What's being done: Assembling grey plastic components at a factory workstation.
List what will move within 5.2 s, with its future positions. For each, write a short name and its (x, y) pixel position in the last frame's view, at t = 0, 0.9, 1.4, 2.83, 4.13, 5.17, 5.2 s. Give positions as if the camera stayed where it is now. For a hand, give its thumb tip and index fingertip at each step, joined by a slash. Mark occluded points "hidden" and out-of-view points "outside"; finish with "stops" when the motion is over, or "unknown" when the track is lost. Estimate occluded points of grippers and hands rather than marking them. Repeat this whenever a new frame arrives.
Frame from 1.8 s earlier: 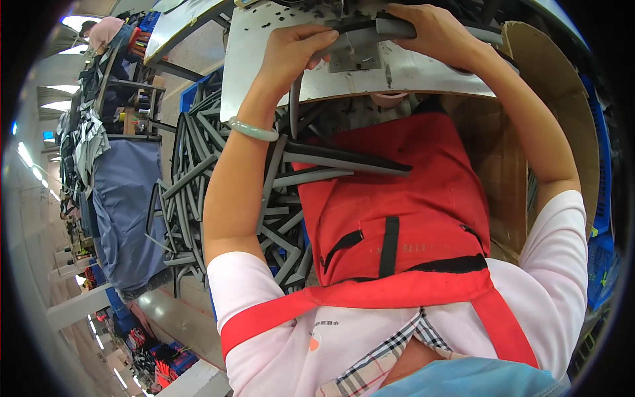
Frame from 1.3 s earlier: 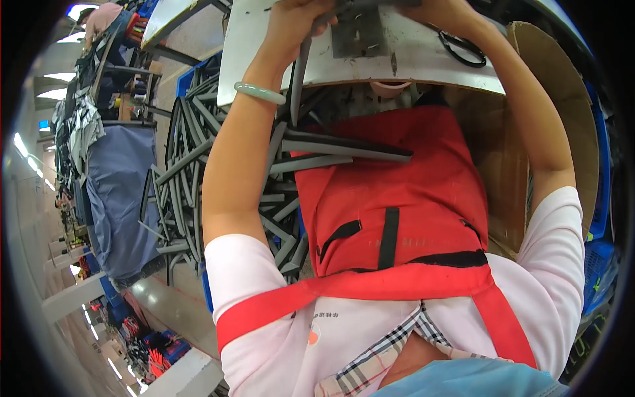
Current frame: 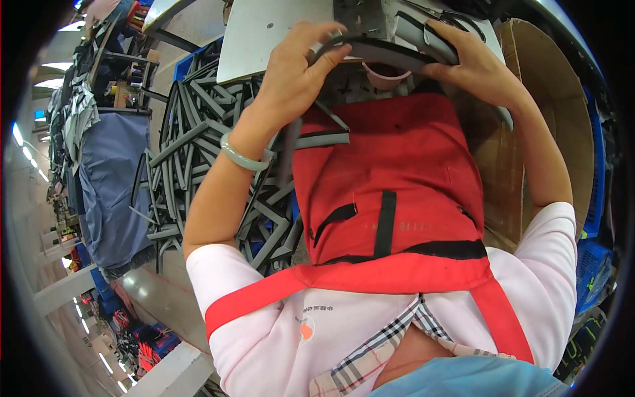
bundle of grey strips with black edging: (456, 55) (432, 12) outside (457, 12) (421, 93) (483, 39) (481, 34)
chain of linked grey strips: (352, 48) (358, 21) (352, 3) (357, 20) (347, 53) (384, 36) (380, 31)
left hand: (341, 46)/(329, 31) (351, 14)/(350, 16) outside/(347, 3) (345, 17)/(346, 15) outside/(360, 6) (379, 32)/(377, 35) (376, 27)/(373, 29)
right hand: (429, 65)/(423, 22) (418, 30)/(423, 5) (414, 16)/outside (451, 32)/outside (404, 80)/(390, 61) (470, 50)/(462, 15) (465, 44)/(458, 12)

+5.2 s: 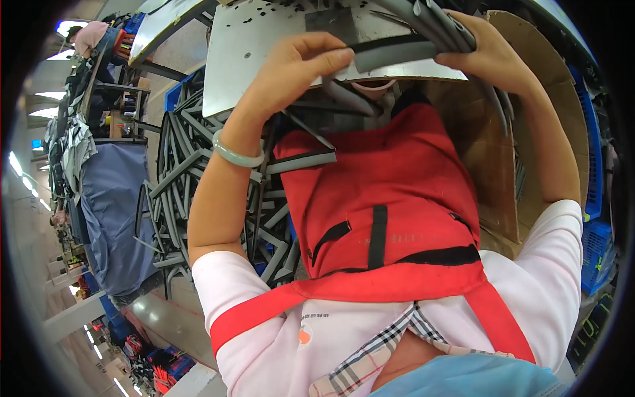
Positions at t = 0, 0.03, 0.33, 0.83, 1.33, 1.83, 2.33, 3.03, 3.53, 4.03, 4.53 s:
bundle of grey strips with black edging: (458, 42) (456, 37) (440, 29) (440, 26) (467, 121) (542, 163) (507, 174) hidden hidden hidden hidden
chain of linked grey strips: (355, 58) (351, 52) (324, 31) (312, 22) (300, 110) (329, 135) (339, 133) (409, 109) (403, 109) (364, 85) (329, 30)
left hand: (349, 56)/(348, 57) (345, 50)/(344, 52) (310, 30)/(321, 31) (298, 18)/(311, 16) (254, 57)/(268, 58) (286, 100)/(294, 96) (297, 97)/(306, 93) (381, 131)/(381, 114) (392, 131)/(389, 131) (355, 85)/(349, 79) (320, 27)/(319, 25)
right hand: (445, 58)/(433, 21) (439, 53)/(430, 18) (414, 37)/(417, 24) (405, 19)/(409, 5) (475, 72)/(454, 59) (576, 140)/(572, 127) (517, 183)/(525, 175) (469, 98)/(458, 99) (491, 106)/(496, 80) (402, 89)/(400, 68) (371, 30)/(358, 5)

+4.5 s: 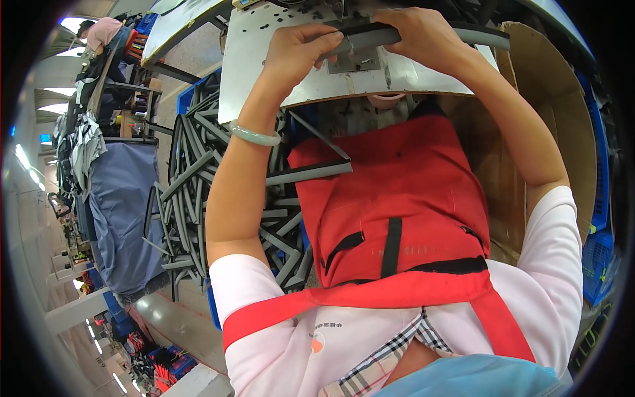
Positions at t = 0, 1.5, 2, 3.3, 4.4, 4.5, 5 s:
chain of linked grey strips: (349, 41) (365, 81) (343, 42) (330, 109) (341, 24) (339, 24) (325, 121)
bundle of grey strips with black edging: hidden (434, 45) (410, 31) (411, 76) (444, 20) (442, 19) (406, 106)
left hand: (341, 38)/(339, 36) (350, 85)/(351, 84) (330, 41)/(327, 42) (338, 82)/(338, 88) (327, 22)/(329, 27) (326, 21)/(331, 29) (375, 57)/(374, 58)
right hand: (390, 43)/(378, 16) (397, 67)/(402, 27) (397, 49)/(387, 20) (386, 95)/(368, 68) (405, 25)/outside (403, 22)/outside (352, 126)/(346, 119)

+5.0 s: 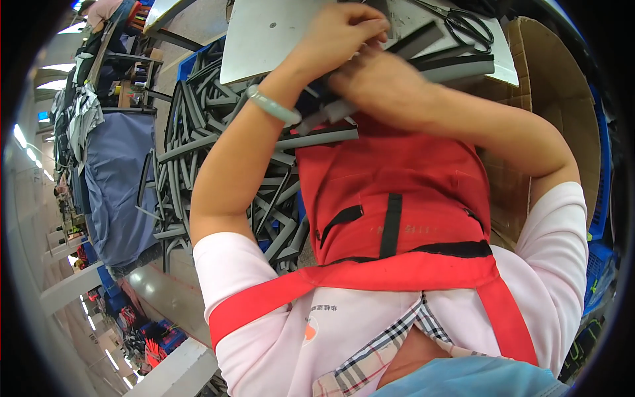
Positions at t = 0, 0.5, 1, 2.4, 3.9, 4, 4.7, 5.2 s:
chain of linked grey strips: (332, 84) (351, 19) (364, 9) (335, 61) (372, 10) (367, 8) outside hidden
bundle of grey strips with black edging: (417, 77) (472, 23) (481, 16) (427, 57) (494, 29) (489, 25) (491, 32) (447, 88)
left hand: (389, 25)/(388, 27) (338, 27)/outside (349, 5)/(347, 7) (339, 51)/(345, 58) (362, 10)/(358, 10) (356, 7)/(354, 7) outside (439, 35)/(438, 28)
right hand: (360, 92)/(354, 85) (451, 33)/(455, 3) (456, 22)/outside (429, 73)/(417, 43) (478, 29)/(481, 14) (472, 26)/(476, 13) (464, 6)/outside (364, 83)/(362, 75)

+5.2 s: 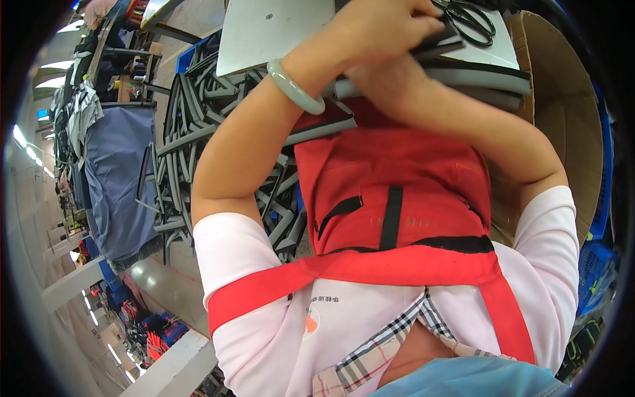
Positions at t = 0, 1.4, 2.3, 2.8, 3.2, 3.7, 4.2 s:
chain of linked grey strips: hidden outside (264, 29) (280, 29) (274, 26) (279, 26) (488, 166)
bundle of grey strips with black edging: (446, 79) (488, 17) (518, 81) (492, 119) (543, 145) (506, 162) hidden
left hand: (437, 24)/(436, 17) outside outside (284, 20)/(286, 27) (276, 20)/(274, 24) (280, 19)/(281, 25) (482, 172)/(496, 156)
right hand: (361, 73)/(360, 65) (468, 16)/(466, 3) (505, 23)/(506, 19) (503, 141)/(496, 112) (542, 162)/(542, 157) (491, 184)/(493, 175) (428, 157)/(422, 141)

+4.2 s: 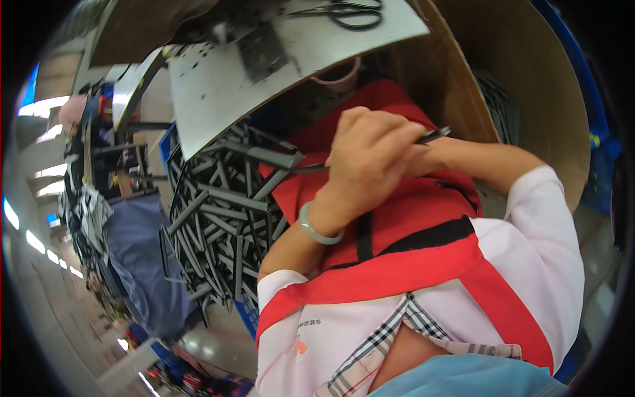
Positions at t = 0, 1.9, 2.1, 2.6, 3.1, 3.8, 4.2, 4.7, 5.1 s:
chain of linked grey strips: (422, 139) (225, 49) (250, 136) (260, 104) (249, 59) (243, 45) (240, 45) (201, 90) (265, 100)
bundle of grey strips with black edging: hidden hidden (307, 80) (323, 41) (308, 11) (287, 4) (295, 2) outside (290, 106)
left hand: (413, 150)/(415, 128) (211, 48)/(221, 48) (259, 68)/(258, 65) (253, 114)/(260, 113) (240, 62)/(246, 61) (230, 46)/(239, 47) (230, 44)/(238, 46) (197, 72)/(203, 66) (270, 77)/(267, 72)
right hand: (365, 161)/(353, 149) (271, 16)/(268, 3) (290, 130)/(281, 128) (308, 73)/(296, 47) (293, 40)/(292, 15) (281, 28)/(280, 2) (278, 26)/(279, 3) (307, 19)/(298, 1) (253, 162)/(243, 157)

